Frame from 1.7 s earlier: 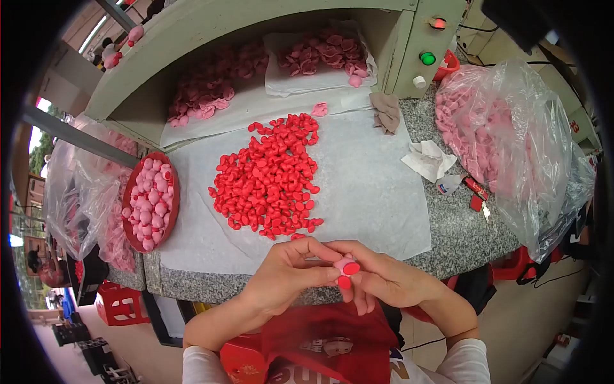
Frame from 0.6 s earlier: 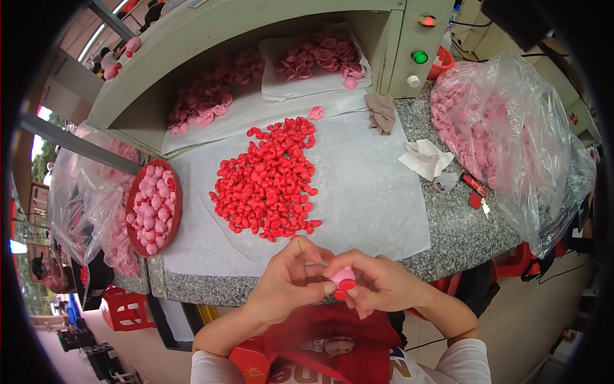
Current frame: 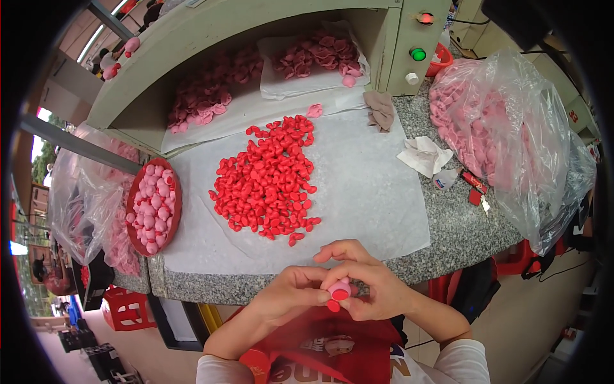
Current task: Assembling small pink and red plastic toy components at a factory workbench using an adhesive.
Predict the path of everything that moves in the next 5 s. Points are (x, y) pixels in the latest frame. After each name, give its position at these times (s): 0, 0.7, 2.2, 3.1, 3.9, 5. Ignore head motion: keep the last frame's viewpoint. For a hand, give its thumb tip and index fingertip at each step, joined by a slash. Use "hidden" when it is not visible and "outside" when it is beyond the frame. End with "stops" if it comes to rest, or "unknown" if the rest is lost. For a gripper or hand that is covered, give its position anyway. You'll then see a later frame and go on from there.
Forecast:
pink toy body with red feet: (338, 293) (341, 290) (330, 286) (339, 278) (338, 276) (335, 268)
left hand: (326, 298)/(342, 275) (330, 292)/(340, 277) (327, 296)/(325, 272) (328, 294)/(330, 264) (330, 286)/(335, 259) (320, 271)/(332, 251)
right hand: (342, 302)/(328, 288) (342, 299)/(331, 286) (345, 293)/(336, 274) (339, 291)/(343, 267) (343, 281)/(338, 267) (338, 276)/(337, 260)

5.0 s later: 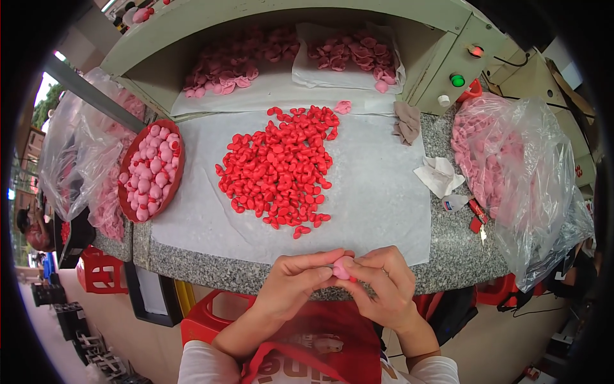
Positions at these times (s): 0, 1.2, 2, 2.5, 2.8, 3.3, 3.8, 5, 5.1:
pink toy body with red feet: (343, 269) (362, 285) (349, 277) (352, 267) (359, 265) (354, 278) (346, 291) (339, 214) (337, 212)
left hand: (326, 269)/(341, 251) (352, 290)/(352, 266) (351, 286)/(349, 263) (348, 274)/(347, 260) (342, 269)/(350, 255) (340, 276)/(345, 264) (337, 292)/(345, 275) (336, 216)/(338, 191) (335, 215)/(338, 188)
right hand: (344, 277)/(350, 262) (367, 295)/(377, 277) (352, 284)/(354, 261) (354, 272)/(353, 250) (362, 271)/(354, 245) (362, 283)/(347, 248) (354, 298)/(340, 263) (350, 222)/(340, 193) (350, 222)/(342, 192)

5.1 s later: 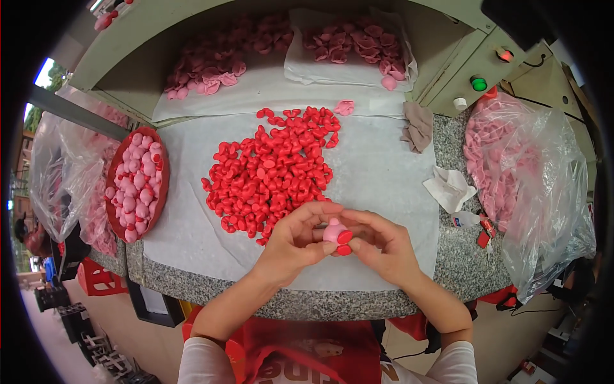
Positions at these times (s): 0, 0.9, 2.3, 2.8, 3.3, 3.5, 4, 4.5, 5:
pink toy body with red feet: (338, 236) (348, 243) (348, 245) (349, 247) (348, 261) (346, 257) (346, 242) (340, 246) (341, 257)
left hand: (335, 241)/(338, 209) (348, 256)/(346, 230) (337, 245)/(343, 232) (339, 250)/(346, 234) (333, 259)/(344, 248) (331, 260)/(342, 247) (335, 247)/(344, 221) (340, 255)/(338, 231) (333, 257)/(345, 240)
right hand: (351, 246)/(343, 211) (356, 251)/(346, 226) (353, 252)/(343, 222) (356, 256)/(350, 221) (357, 259)/(352, 239) (356, 257)/(352, 237) (358, 249)/(359, 212) (346, 260)/(344, 229) (342, 271)/(352, 244)

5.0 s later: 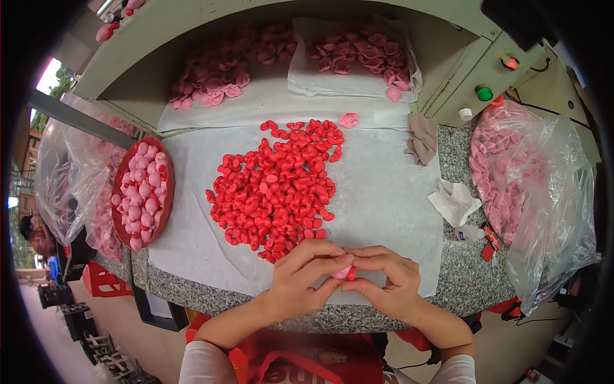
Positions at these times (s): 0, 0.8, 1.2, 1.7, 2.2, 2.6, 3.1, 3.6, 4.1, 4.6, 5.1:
pink toy body with red feet: (342, 272) (339, 258) (339, 268) (342, 270) (347, 274) (346, 282) (350, 266) stops
left hand: (335, 271)/(346, 256) (343, 274)/(340, 243) (342, 285)/(346, 256) (348, 288)/(347, 253) (347, 281)/(346, 259) (349, 282)/(347, 265) (336, 268)/(345, 251) (337, 270)/(343, 249) (338, 270)/(340, 252) (340, 270)/(338, 257) (338, 273)/(330, 265)
right hand: (343, 286)/(353, 260) (343, 296)/(352, 256) (343, 289)/(354, 266) (348, 282)/(343, 238) (350, 284)/(344, 237) (348, 285)/(340, 249) (354, 274)/(344, 233) (353, 275)/(344, 239) (354, 274)/(342, 243) (355, 275)/(345, 242) (353, 276)/(341, 246)

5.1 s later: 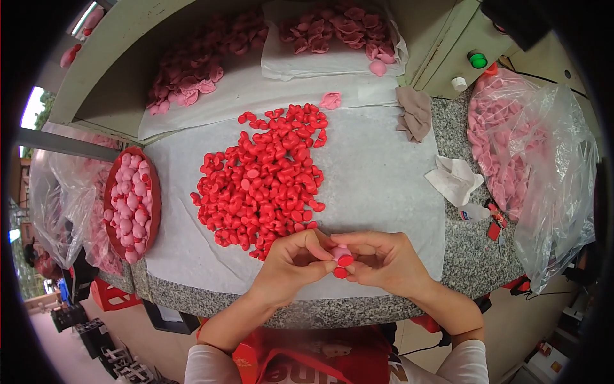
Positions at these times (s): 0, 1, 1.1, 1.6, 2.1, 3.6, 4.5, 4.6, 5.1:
left hand: (333, 267)/(325, 260) (335, 270)/(324, 251) (336, 272)/(323, 253) (331, 271)/(319, 262) (333, 271)/(339, 244) (336, 265)/(336, 237) (340, 265)/(340, 250) (340, 266)/(337, 248) (338, 265)/(341, 251)
right hand: (350, 269)/(334, 238) (350, 269)/(335, 233) (351, 270)/(335, 234) (353, 272)/(337, 243) (351, 271)/(342, 238) (352, 265)/(350, 252) (355, 268)/(356, 259) (354, 268)/(355, 258) (355, 266)/(358, 261)

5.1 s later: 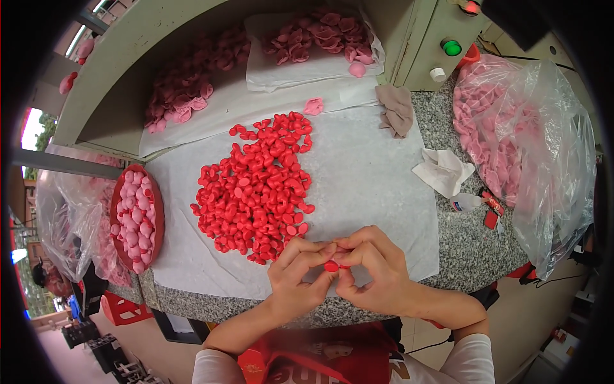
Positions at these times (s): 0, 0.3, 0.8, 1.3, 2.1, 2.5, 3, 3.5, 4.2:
pink toy body with red feet: (333, 264) (333, 266) (342, 257) (366, 243) (433, 210) (353, 260) (344, 257) (342, 259) (343, 263)
left hand: (331, 264)/(331, 250) (332, 265)/(331, 251) (341, 272)/(331, 241) (348, 277)/(331, 236) (331, 265)/(318, 241) (348, 268)/(343, 244) (340, 263)/(341, 244) (341, 263)/(337, 240) (338, 269)/(345, 237)
right hand: (346, 264)/(347, 258) (347, 266)/(348, 261) (352, 264)/(354, 251) (383, 237)/(371, 231) (449, 205)/(430, 199) (360, 262)/(362, 251) (352, 259)/(356, 252) (350, 263)/(353, 257) (351, 264)/(353, 257)

